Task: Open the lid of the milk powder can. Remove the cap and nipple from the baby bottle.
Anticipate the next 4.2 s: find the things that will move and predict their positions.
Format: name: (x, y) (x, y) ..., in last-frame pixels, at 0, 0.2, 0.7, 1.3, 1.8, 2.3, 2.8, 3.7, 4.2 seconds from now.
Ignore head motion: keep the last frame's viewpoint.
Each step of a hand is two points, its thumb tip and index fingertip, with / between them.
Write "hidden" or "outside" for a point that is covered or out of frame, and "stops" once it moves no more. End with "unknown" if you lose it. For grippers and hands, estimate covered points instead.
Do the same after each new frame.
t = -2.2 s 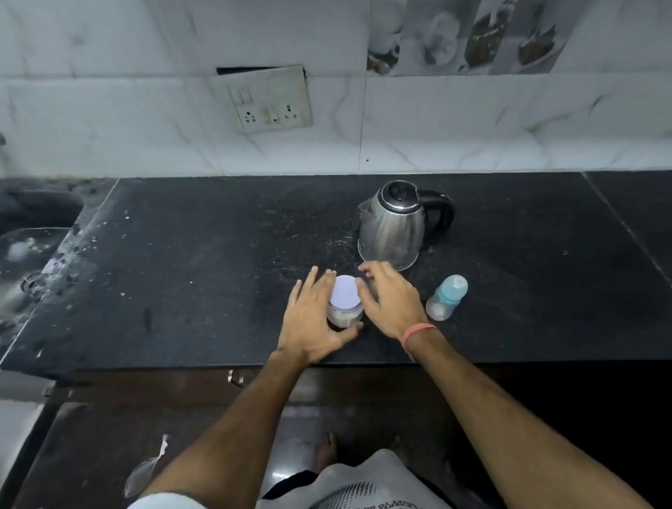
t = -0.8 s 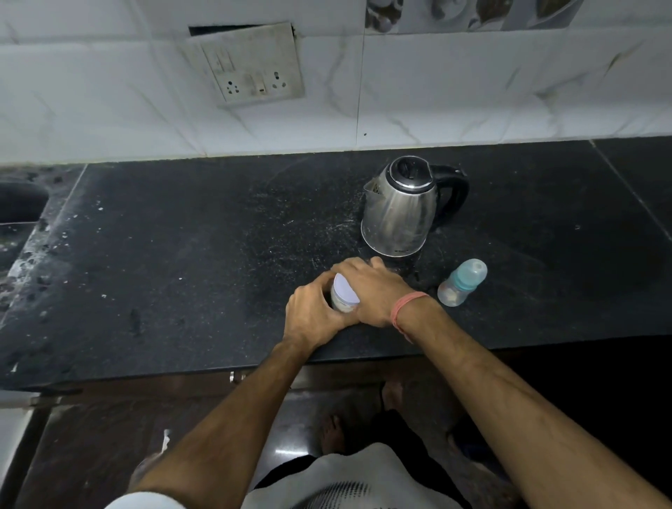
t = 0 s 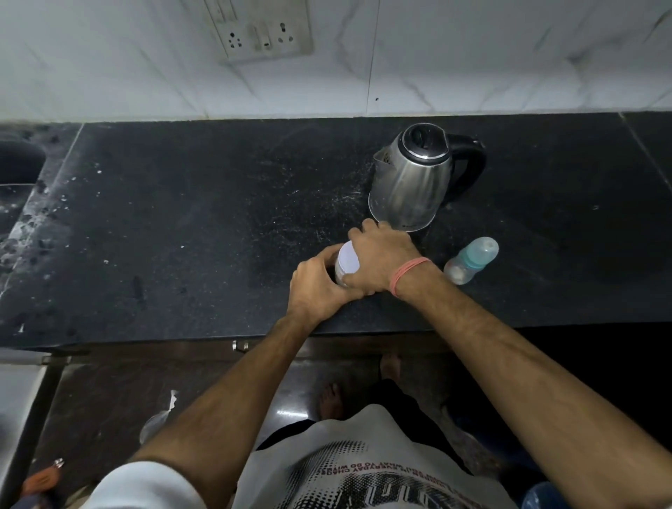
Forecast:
lavender round jar lid: (353, 257) (352, 262) (354, 265) (353, 259) (396, 244) (398, 295) (408, 285) stops
left hand: (374, 290)/(349, 246) (373, 289)/(350, 251) (376, 291)/(350, 253) (375, 293)/(349, 251) (378, 292)/(351, 249) (380, 293)/(350, 249) (422, 273)/(374, 216) (486, 267)/(470, 252) (483, 272)/(468, 249)
right hand: (342, 277)/(353, 238) (356, 293)/(337, 242) (368, 290)/(333, 250) (353, 280)/(345, 241) (387, 266)/(400, 231) (386, 318)/(399, 313) (434, 285)/(442, 275) (483, 266)/(469, 239) (492, 267)/(470, 239)

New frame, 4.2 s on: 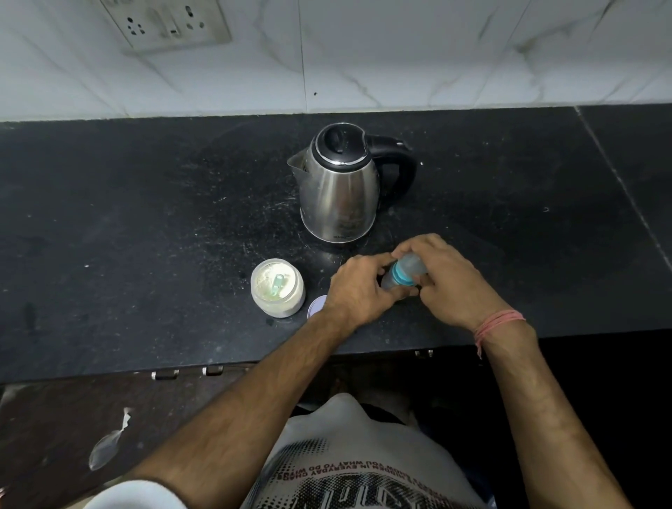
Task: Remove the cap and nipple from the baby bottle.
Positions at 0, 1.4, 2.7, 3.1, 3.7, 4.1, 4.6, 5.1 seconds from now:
clear baby bottle: (395, 278) (395, 282) (395, 282) (393, 281) (392, 279) (407, 271) (392, 262) (404, 261)
clear bottle cap: (412, 264) (426, 311) stops
bottle nipple with teal ring: (403, 273) (406, 271) (404, 269) (404, 269) (409, 265) (439, 245) (413, 239) (428, 237)
left hand: (415, 289)/(402, 263) (415, 293)/(405, 261) (411, 293)/(395, 264) (400, 288)/(397, 262) (410, 287)/(396, 262) (423, 278)/(404, 248) (404, 268)/(381, 245) (417, 270)/(399, 235)
right hand: (421, 285)/(398, 253) (433, 302)/(438, 263) (397, 286)/(395, 254) (388, 281)/(409, 256) (399, 282)/(404, 251) (415, 229)/(440, 251) (383, 227)/(417, 260) (405, 224)/(424, 257)

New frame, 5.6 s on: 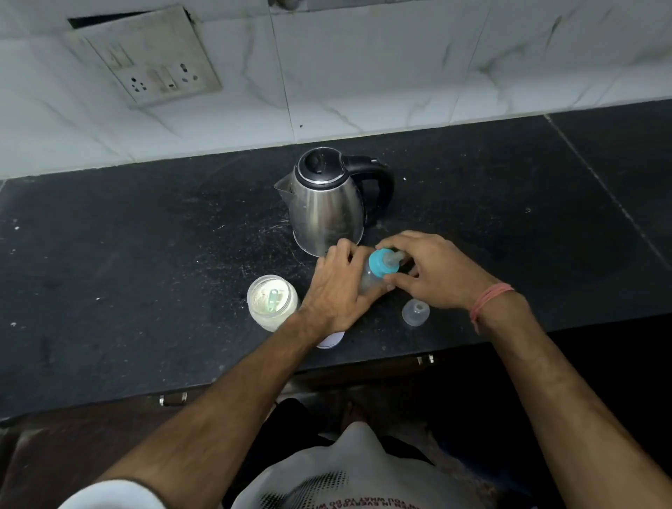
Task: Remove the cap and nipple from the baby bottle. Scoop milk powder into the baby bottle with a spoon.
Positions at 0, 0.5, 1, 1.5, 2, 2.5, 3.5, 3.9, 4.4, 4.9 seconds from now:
clear baby bottle: (372, 277) (357, 267) (360, 279) (355, 283) (340, 284) stops
bottle nipple with teal ring: (385, 261) (408, 260) (390, 312) (380, 324) hidden hidden (377, 323) stops
small mint green scoop: (273, 299) (273, 299) (273, 299) (273, 299) (270, 300) (267, 302) (276, 296) (273, 299) (280, 301) (331, 264)
left hand: (391, 282)/(371, 254) (374, 269)/(351, 253) (376, 286)/(356, 264) (376, 302)/(343, 249) (312, 300)/(277, 256) (290, 306)/(257, 281) (290, 304)/(255, 281) (291, 304)/(255, 279) (292, 304)/(254, 281) (327, 302)/(248, 242)
right hand: (387, 278)/(377, 249) (410, 276)/(410, 239) (389, 324)/(390, 288) (369, 332)/(378, 300) (332, 283)/(332, 278) (265, 286)/(262, 275) (284, 288)/(278, 284) (291, 291)/(284, 288) (297, 295)/(292, 289) (357, 271)/(357, 264)

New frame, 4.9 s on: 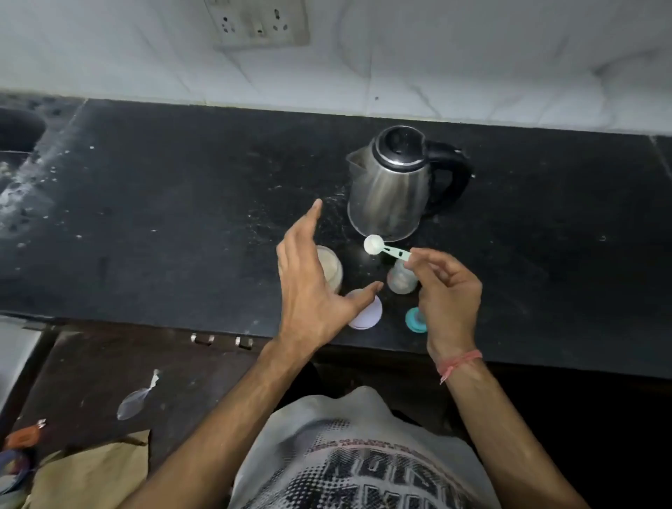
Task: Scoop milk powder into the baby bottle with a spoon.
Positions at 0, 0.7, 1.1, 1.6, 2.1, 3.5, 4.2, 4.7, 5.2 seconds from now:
small mint green scoop: (385, 249) (426, 266) (423, 265) (421, 267) (418, 266) (422, 264) (414, 243) (327, 263) (313, 277)
left hand: (377, 286)/(315, 208) (421, 287)/(410, 258) (420, 288)/(409, 258) (420, 287)/(409, 258) (419, 288)/(407, 258) (419, 286)/(408, 258) (381, 283)/(366, 227) (335, 289)/(300, 238) (335, 287)/(301, 239)
right hand: (413, 261)/(414, 254) (455, 278)/(455, 271) (449, 278)/(446, 268) (449, 282)/(446, 272) (445, 281)/(440, 270) (447, 274)/(444, 261) (448, 252)/(446, 246) (343, 257)/(341, 248) (324, 267)/(314, 264)

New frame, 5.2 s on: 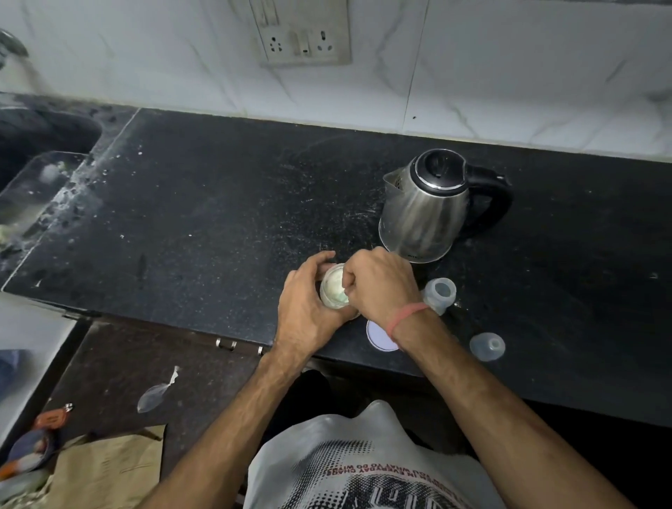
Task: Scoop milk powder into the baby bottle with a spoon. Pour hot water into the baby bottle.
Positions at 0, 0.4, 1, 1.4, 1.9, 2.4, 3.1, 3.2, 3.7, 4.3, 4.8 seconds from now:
clear baby bottle: (438, 296) (438, 296) (449, 297) (452, 292) (436, 269) (427, 262) (439, 261) (435, 263) (431, 264) stops
steel electric kettle: (427, 207) (427, 207) (427, 207) (427, 207) (430, 207) (456, 213) (527, 257) (523, 260) (524, 256) (514, 257) (514, 255)
left hand: (366, 307)/(334, 256) (375, 305)/(344, 246) (449, 302)/(447, 258) (453, 299)/(446, 274) (438, 276)/(428, 256) (430, 272)/(420, 251) (443, 279)/(427, 254) (440, 279)/(424, 257) (437, 278)/(420, 258) stops
right hand: (356, 285)/(346, 282) (354, 280)/(355, 269) (470, 224)/(472, 216) (492, 171)/(498, 164) (491, 156)/(506, 197) (520, 153)/(516, 200) (608, 191)/(626, 245) (599, 194)/(604, 243) (576, 187)/(586, 230) (549, 183)/(559, 224) (543, 181)/(554, 220)

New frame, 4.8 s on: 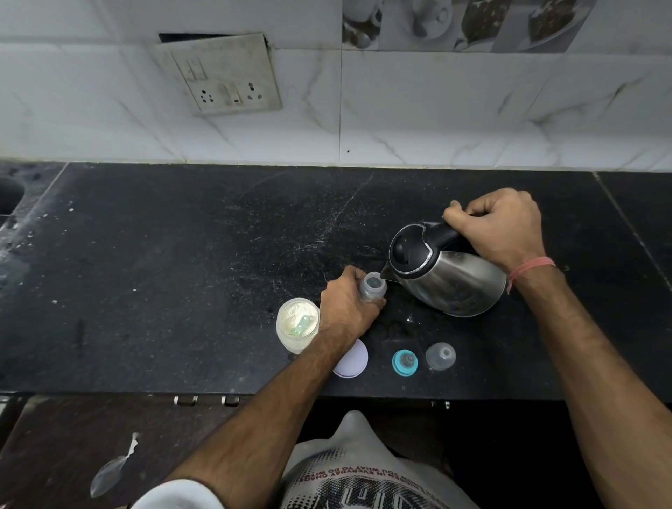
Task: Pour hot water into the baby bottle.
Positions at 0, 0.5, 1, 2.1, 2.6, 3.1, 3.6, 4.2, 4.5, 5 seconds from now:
right hand: (453, 204)/(468, 236) (450, 204)/(469, 237) (447, 204)/(465, 235) (446, 204)/(464, 237) (447, 203)/(471, 236) (447, 203)/(474, 236) (444, 202)/(470, 234) (442, 201)/(465, 232) (441, 202)/(460, 231) (440, 200)/(456, 228)

